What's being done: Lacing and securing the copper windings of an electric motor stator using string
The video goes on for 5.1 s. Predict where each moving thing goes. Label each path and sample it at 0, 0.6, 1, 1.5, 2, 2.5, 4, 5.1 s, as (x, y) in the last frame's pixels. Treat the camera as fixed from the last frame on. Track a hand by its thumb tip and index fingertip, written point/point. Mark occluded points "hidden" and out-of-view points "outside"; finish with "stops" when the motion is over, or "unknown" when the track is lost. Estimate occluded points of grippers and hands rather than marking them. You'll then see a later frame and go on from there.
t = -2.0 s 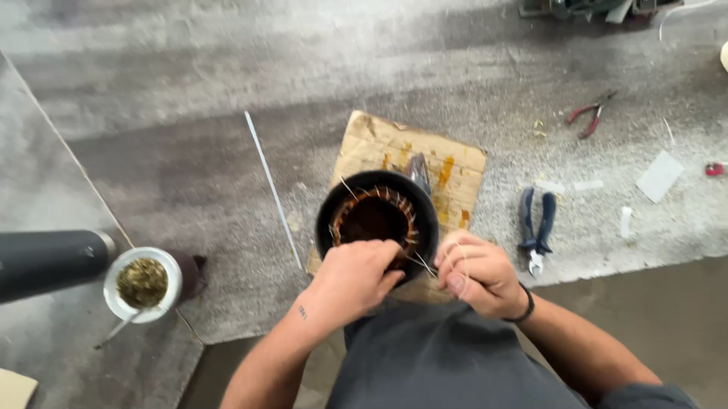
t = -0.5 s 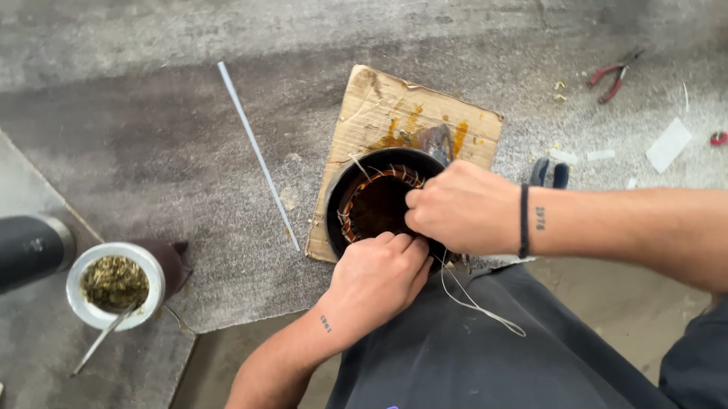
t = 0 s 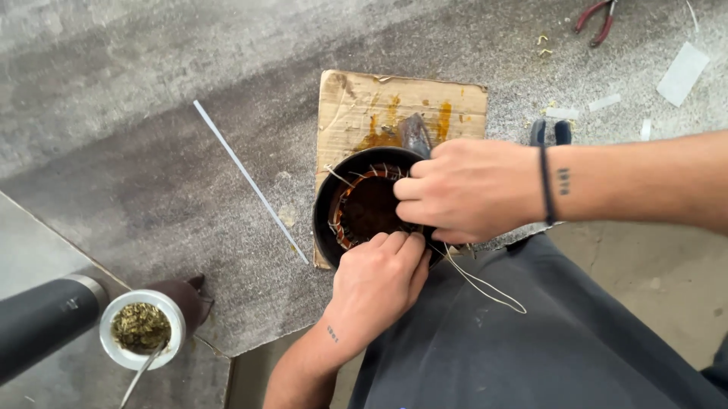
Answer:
motor stator with copper windings in dark housing: (379, 210) (378, 208) (380, 209) (373, 212) (379, 205) (402, 212) (374, 211) (384, 203)
white lacing string: (478, 284) (449, 265) (451, 228) (481, 249) (517, 274) (483, 228) (462, 267) (453, 268)
left hand: (428, 253)/(416, 247) (425, 254)/(412, 256) (411, 246)/(414, 247) (411, 244)/(389, 259) (422, 230)/(411, 228) (454, 219)/(465, 224) (426, 263)/(402, 273) (427, 235)/(398, 262)
right hand: (437, 231)/(422, 210) (420, 259)/(462, 243) (494, 282)/(503, 279) (511, 248)/(498, 263) (532, 270)/(521, 288) (524, 227)/(508, 248) (382, 211)/(310, 169) (354, 181)/(328, 169)

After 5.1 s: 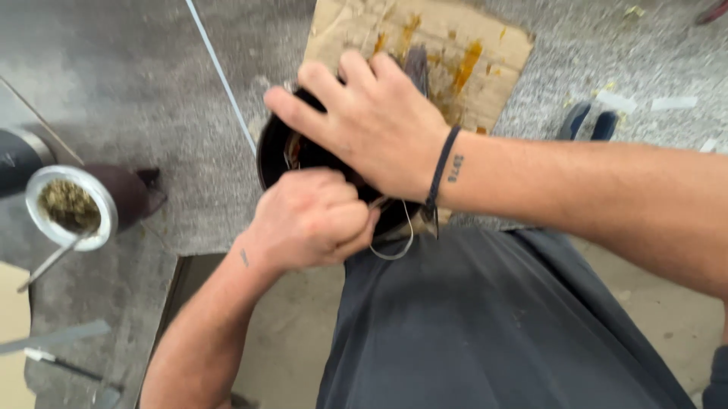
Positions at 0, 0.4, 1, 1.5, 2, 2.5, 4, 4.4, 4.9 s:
motor stator with copper windings in dark housing: (341, 155) (344, 166) (321, 167) (316, 148) (320, 139) (342, 137) (323, 134) (319, 132) (325, 135)
white lacing string: (395, 252) (413, 191) (374, 134) (446, 210) (438, 227) (411, 218) (347, 208) (310, 182) hidden
stained cardboard sheet: (404, 108) (404, 108) (392, 100) (387, 92) (394, 109) (402, 113) stops
left hand: (379, 208)/(337, 227) (395, 201)/(352, 219) (363, 244)/(359, 189) (339, 226)/(319, 222) (335, 186)/(329, 179) (391, 227)/(357, 172) (339, 192)/(342, 190) (346, 191)/(351, 167) (373, 202)/(357, 179)
right hand: (313, 117)/(279, 93) (337, 147)/(289, 113) (379, 189)/(392, 180) (381, 222)/(396, 209) (389, 232)/(395, 214) (409, 231)/(401, 209) (342, 192)/(353, 194) (302, 209)/(360, 209) (242, 150)/(346, 167)

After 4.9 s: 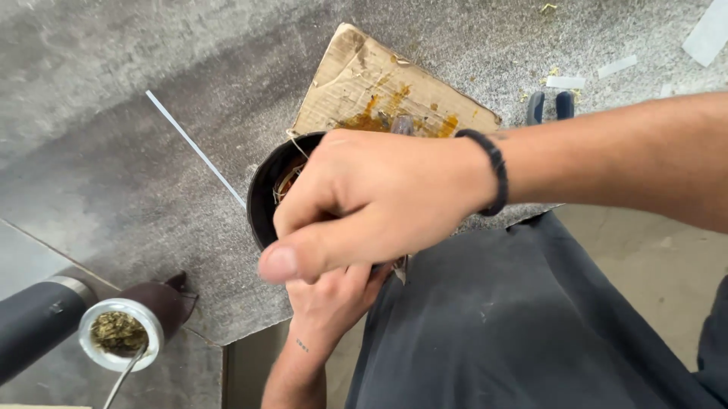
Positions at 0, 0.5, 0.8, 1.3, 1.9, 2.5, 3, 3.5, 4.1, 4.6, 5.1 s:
motor stator with copper windings in dark housing: (323, 204) (342, 219) (334, 194) (367, 212) (351, 228) (339, 208) (320, 206) (334, 214) (327, 205) (342, 214) (351, 218)
white lacing string: hidden hidden hidden (526, 390) (428, 274) (443, 261) (426, 236) (410, 228) (406, 229) (406, 226) (482, 219)
stained cardboard sheet: (381, 150) (381, 150) (381, 150) (381, 150) (381, 150) (394, 166) (399, 157) (393, 153) stops
left hand: (384, 248)/(363, 233) (399, 250)/(381, 259) (396, 238)/(376, 267) (413, 265)/(399, 247) (413, 272)/(394, 285) (393, 268)/(374, 271) (393, 265)/(376, 267) (372, 263)/(357, 273) (376, 262)/(362, 266) (376, 251)/(343, 265) (458, 241)/(432, 260)
right hand: (268, 270)/(352, 249) (284, 289)/(320, 280) (251, 297)/(266, 327) (539, 368)/(562, 369) (478, 294)/(461, 284) (370, 198)/(289, 159) (341, 169)/(297, 160) (345, 203)/(292, 165) (327, 177)/(287, 161) (325, 183)/(288, 164) (409, 241)/(388, 227)

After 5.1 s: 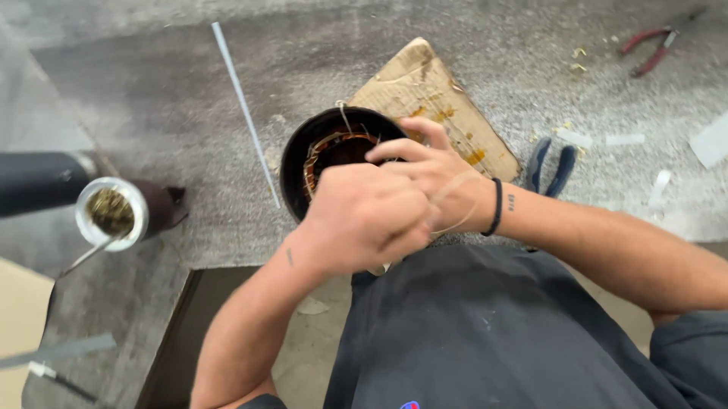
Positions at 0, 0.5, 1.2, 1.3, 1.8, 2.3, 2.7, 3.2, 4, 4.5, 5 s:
white lacing string: (455, 199) (454, 225) (414, 236) (398, 230) (423, 243) (421, 255) (401, 267) (390, 241) (438, 227) (421, 223) hidden
left hand: (429, 210)/(402, 224) (423, 230)/(382, 192) (387, 224)/(363, 198) (385, 223)/(362, 197) (378, 224)/(359, 204) (392, 219)/(369, 203) (394, 215)/(369, 205) (391, 218)/(372, 199) (394, 222)/(376, 200) (400, 221)/(379, 199) (399, 218)/(382, 221)
right hand: (389, 208)/(376, 195) (394, 223)/(409, 216) (443, 203)/(401, 198) (411, 188)/(379, 188) (400, 187)/(408, 198) (396, 218)/(397, 187) (388, 212)/(399, 193) (400, 232)/(424, 219) (501, 277)/(477, 247) (458, 245)/(485, 260) (273, 185)/(287, 219)

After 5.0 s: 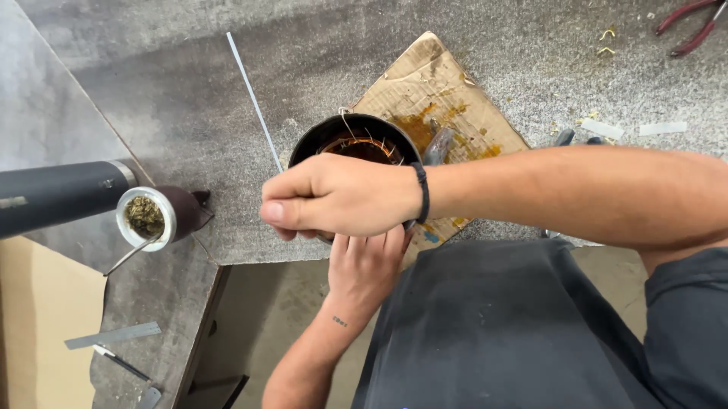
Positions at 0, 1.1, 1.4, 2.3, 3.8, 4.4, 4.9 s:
motor stator with copper windings in dark housing: (355, 178) (360, 188) (355, 182) (328, 197) (331, 181) (337, 179) (343, 175)
white lacing string: hidden hidden hidden (364, 248) (422, 208) (444, 234) (412, 269)
left hand: (406, 228)/(389, 230) (393, 213)/(396, 229) (416, 226)/(400, 224) (387, 262)/(393, 250) (372, 208)/(357, 224) (360, 215)/(351, 205) (359, 209)/(354, 215)
right hand: (269, 211)/(285, 240) (377, 221)/(412, 252) (389, 249)/(420, 278) (400, 356)/(418, 330) (339, 184)/(324, 164) (375, 236)/(388, 224) (377, 248)/(393, 246)

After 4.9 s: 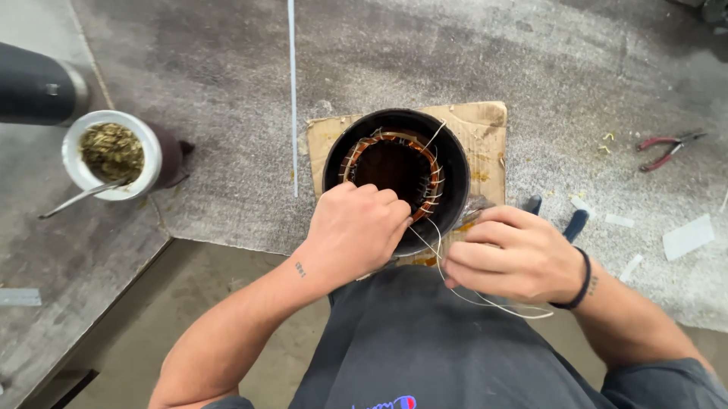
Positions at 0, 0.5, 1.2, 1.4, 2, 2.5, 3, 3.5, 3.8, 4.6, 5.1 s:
motor stator with copper windings in dark housing: (396, 182) (394, 178) (390, 178) (388, 179) (390, 176) (382, 172) (390, 180) (390, 179) (457, 184) (395, 175) (391, 171)
white lacing string: (478, 298) (465, 294) (460, 277) (463, 299) (447, 267) (431, 226) (515, 250) (574, 289) (532, 281) (520, 236) (514, 213)
left hand: (406, 220)/(393, 225) (411, 220)/(390, 229) (401, 215)/(392, 231) (402, 217)/(392, 227) (411, 217)/(387, 229) (405, 220)/(385, 229) (410, 218)/(383, 232) (414, 219)/(395, 216) (488, 249)/(475, 244) (469, 214)/(447, 218) (486, 229)/(464, 232)
right hand: (442, 269)/(454, 269) (427, 213)/(437, 206) (430, 213)/(433, 209) (425, 225)/(423, 200) (438, 235)/(435, 234) (424, 248)/(469, 247) (531, 333)/(503, 350) (617, 330)/(552, 339) (654, 314)/(589, 328) (416, 207)/(398, 169) (433, 204)/(433, 208)

